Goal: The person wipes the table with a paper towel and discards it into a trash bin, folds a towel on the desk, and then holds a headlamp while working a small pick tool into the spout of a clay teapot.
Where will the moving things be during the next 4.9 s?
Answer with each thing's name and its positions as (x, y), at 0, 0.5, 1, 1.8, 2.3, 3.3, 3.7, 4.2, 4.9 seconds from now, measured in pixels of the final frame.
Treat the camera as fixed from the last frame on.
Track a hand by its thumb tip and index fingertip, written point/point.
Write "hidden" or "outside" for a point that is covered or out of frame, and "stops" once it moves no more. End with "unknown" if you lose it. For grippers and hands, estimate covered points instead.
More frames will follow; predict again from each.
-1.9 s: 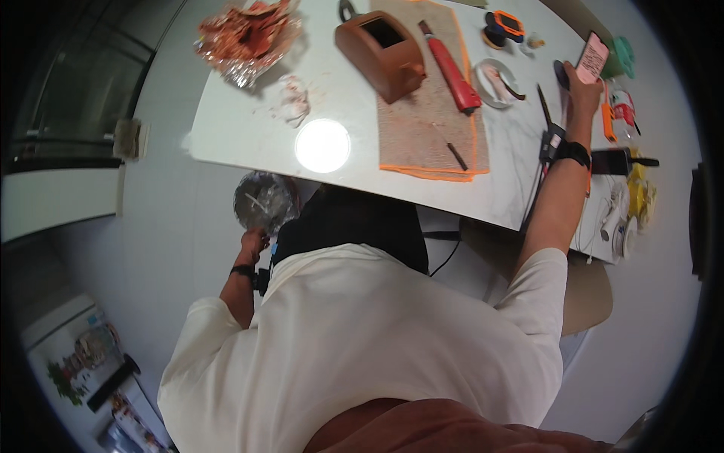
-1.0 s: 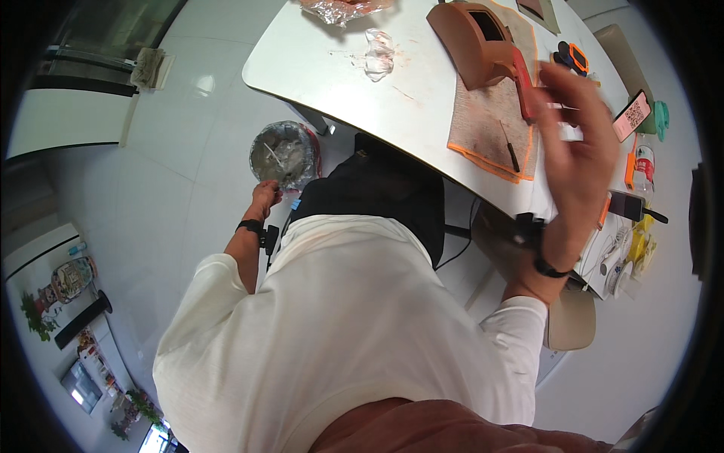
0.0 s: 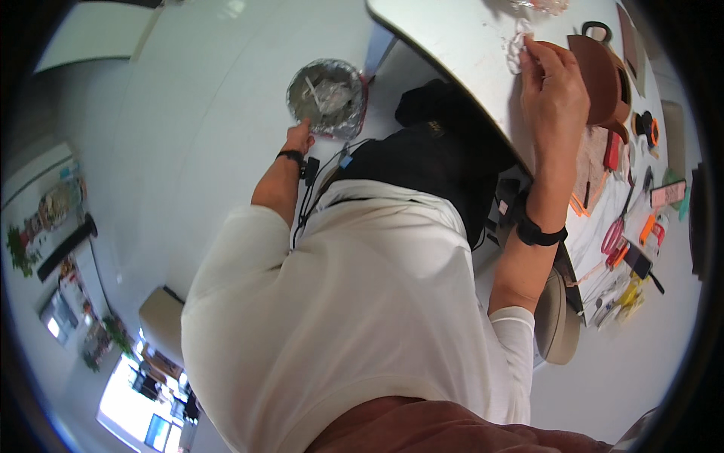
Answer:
trash bin with plastic liner: (326, 99) (330, 88) (338, 112) (379, 156) (391, 164) (378, 160) (383, 155) (391, 153) (380, 154)
crumpled white paper towel: (519, 45) (511, 43) (509, 47) (518, 68) (531, 91) (459, 120) (524, 89) (540, 97) (420, 120)
left hand: (306, 119)/(305, 129) (315, 110)/(315, 113) (296, 127)/(295, 126) (330, 165)/(321, 155) (344, 171)/(332, 158) (326, 165)/(315, 155) (333, 157)/(324, 148) (342, 153)/(330, 145) (332, 152)/(324, 142)
right hand: (519, 52)/(521, 39) (528, 39)/(529, 24) (549, 74)/(542, 60) (570, 138)/(564, 129) (578, 162)/(578, 143) (503, 209)/(500, 199) (557, 159)/(552, 152) (571, 166)/(572, 154) (495, 192)/(484, 184)

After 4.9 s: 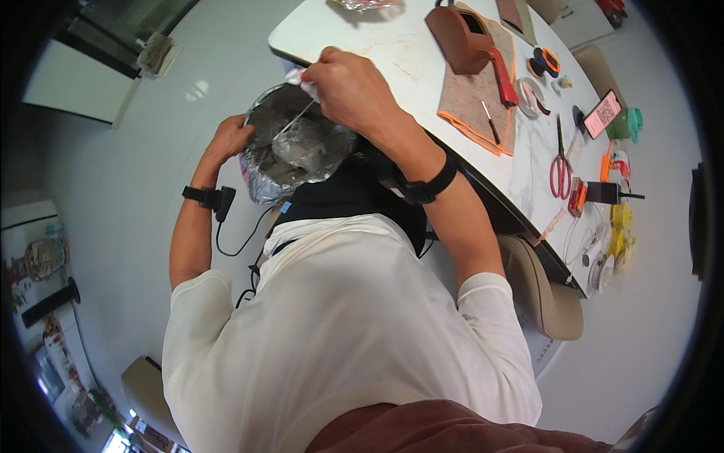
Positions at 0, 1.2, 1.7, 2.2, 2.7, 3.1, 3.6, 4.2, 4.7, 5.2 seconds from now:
trash bin with plastic liner: (296, 138) (299, 133) (290, 127) (270, 124) (256, 120) (220, 119) (220, 112) (250, 111) (264, 92) (271, 91)
crumpled white paper towel: (302, 83) (322, 86) (331, 69) (289, 105) (272, 103) (257, 104) (248, 99) (257, 96) (468, 62) (536, 67)
left hand: (250, 124)/(248, 125) (252, 125)/(255, 124) (245, 124)/(248, 123) (231, 128)/(231, 135) (219, 131)/(220, 136) (206, 136)/(210, 141) (211, 136)/(213, 141) (225, 133)/(226, 137) (239, 113)/(239, 117) (259, 98)/(260, 101)
right hand: (329, 75)/(317, 71) (344, 87)/(335, 79) (340, 70)/(326, 67) (289, 95)/(287, 96) (268, 107)/(269, 101) (251, 98)/(256, 97) (247, 91)/(249, 97) (253, 87)/(261, 94) (476, 50)/(470, 59) (542, 56)/(541, 67)

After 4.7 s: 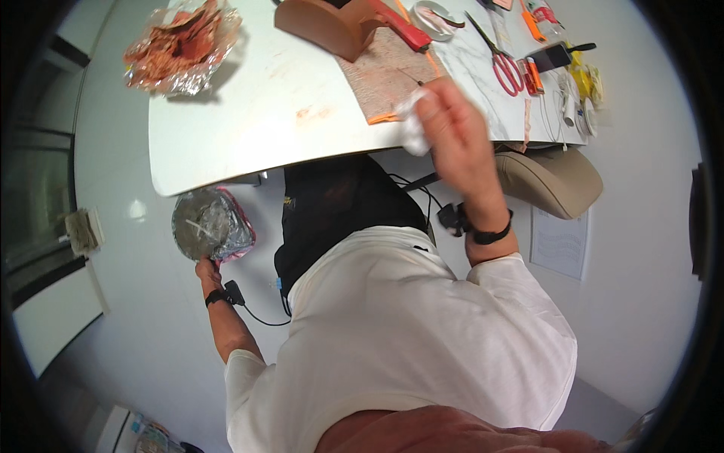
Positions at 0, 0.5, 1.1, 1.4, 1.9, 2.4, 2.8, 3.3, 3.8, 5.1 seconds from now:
trash bin with plastic liner: (210, 224) (213, 221) hidden hidden hidden (215, 202) stops
crumpled white paper towel: (414, 122) (479, 37) (451, 19) hidden hidden hidden hidden hidden hidden hidden
brown clay teapot: (328, 23) (328, 23) (328, 23) (328, 23) (328, 23) (321, 12) outside outside outside outside
red utility knife: (400, 25) (400, 25) (400, 25) (400, 25) (400, 25) (400, 25) (400, 25) (400, 25) (400, 25) (434, 32)
left hand: (206, 247)/(208, 249) (206, 214)/(210, 214) (206, 208)/(207, 207) (203, 197)/(209, 199) (202, 191)/(210, 194) (206, 231)/(217, 233) (215, 246)/(227, 246) (218, 261)/(231, 261) (222, 252)/(232, 252) (456, 152)/(469, 113)
right hand: (417, 100)/(409, 107) outside/(462, 6) outside (398, 5)/outside outside outside outside outside outside (479, 48)/(484, 40)

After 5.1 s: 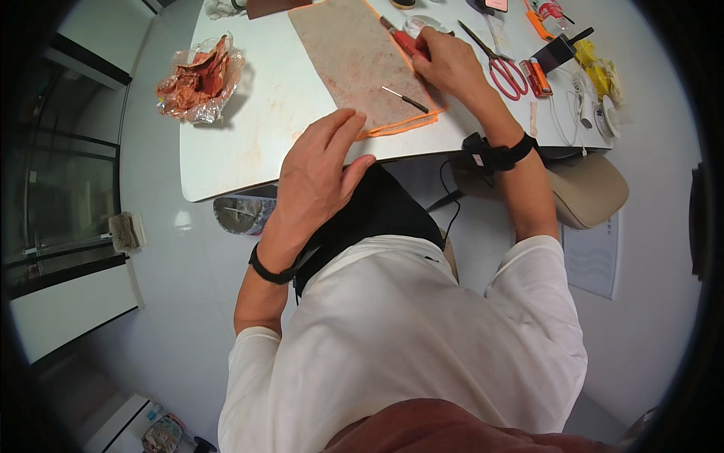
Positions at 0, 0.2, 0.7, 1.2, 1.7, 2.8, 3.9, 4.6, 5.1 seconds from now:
red utility knife: (405, 42) (425, 36) (439, 48) stops
small black-handled pick tool: (409, 101) (409, 101) (396, 88) (457, 84) hidden (471, 93) stops
beige towel with orange trim: (360, 66) (360, 66) (359, 70) (368, 70) (361, 73) (308, 101) (260, 99) (289, 88) (316, 81)
left hand: (369, 149)/(367, 111) (370, 141)/(374, 112) (362, 120)/(368, 106) (357, 118)/(360, 112) (355, 122)/(358, 114) (256, 200)/(254, 194) (197, 212)/(200, 209) (190, 211)/(201, 208) (191, 213)/(201, 211)
right hand: (420, 48)/(426, 38) (436, 43)/(441, 35) (400, 84)/(407, 76) (449, 78)/(457, 78) (397, 87)/(422, 83) (271, 169)/(253, 160) (219, 181)/(202, 170) (260, 161)/(244, 142) (257, 152)/(244, 135)

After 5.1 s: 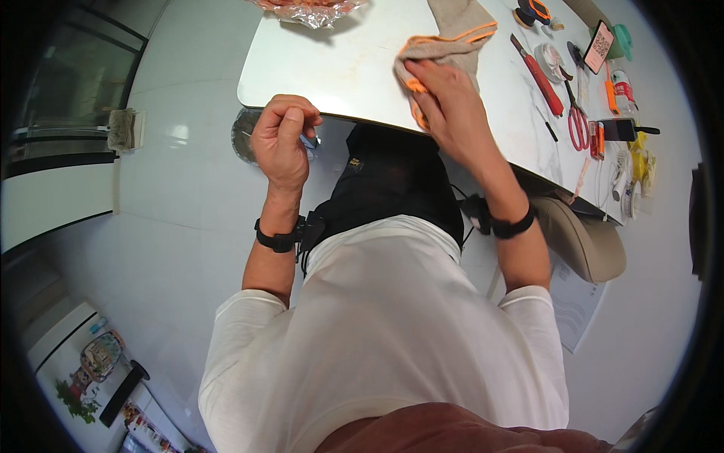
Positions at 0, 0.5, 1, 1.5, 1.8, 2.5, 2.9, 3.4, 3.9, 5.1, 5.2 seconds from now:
beige towel with orange trim: (448, 48) (388, 38) (404, 21) outside (398, 7) (400, 37) (471, 42) (412, 30) (473, 44) (516, 76) (515, 75)
left hand: (292, 106)/(308, 109) (290, 102)/(305, 106) (289, 97)/(304, 103) (298, 92)/(311, 98) (296, 93)/(311, 102) (309, 95)/(323, 102) (310, 94)/(325, 101) (315, 93)/(330, 98) (312, 95)/(325, 100) (507, 151)/(521, 131) (503, 149)/(517, 131)
right hand: (414, 79)/(406, 54) (375, 75)/(356, 52) (370, 83)/(354, 60) outside (361, 62)/(342, 38) (375, 86)/(359, 67) (452, 88)/(446, 67) (361, 73)/(346, 51) (497, 52)/(480, 39) (539, 138)/(534, 140) (542, 137)/(536, 139)

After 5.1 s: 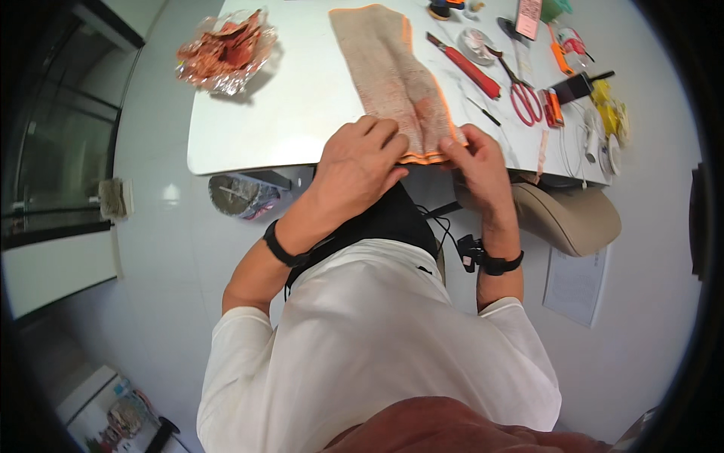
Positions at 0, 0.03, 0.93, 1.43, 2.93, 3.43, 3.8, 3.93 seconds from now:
beige towel with orange trim: (393, 85) (392, 85) (378, 97) (374, 99) (347, 77) (318, 109) (285, 131) (289, 130)
left hand: (400, 165)/(406, 141) (397, 164)/(402, 142) (335, 164)/(345, 154) (345, 169)/(348, 161) (343, 130)/(335, 124) (332, 170)/(328, 165) (337, 205)/(334, 197) (337, 202)/(335, 196)
right hand: (439, 139)/(440, 142) (442, 136)/(442, 140) (398, 39)/(411, 21) (355, 40)/(364, 20) (311, 42)/(311, 17) (282, 84)/(273, 55) (255, 130)/(232, 103) (262, 131)/(238, 105)

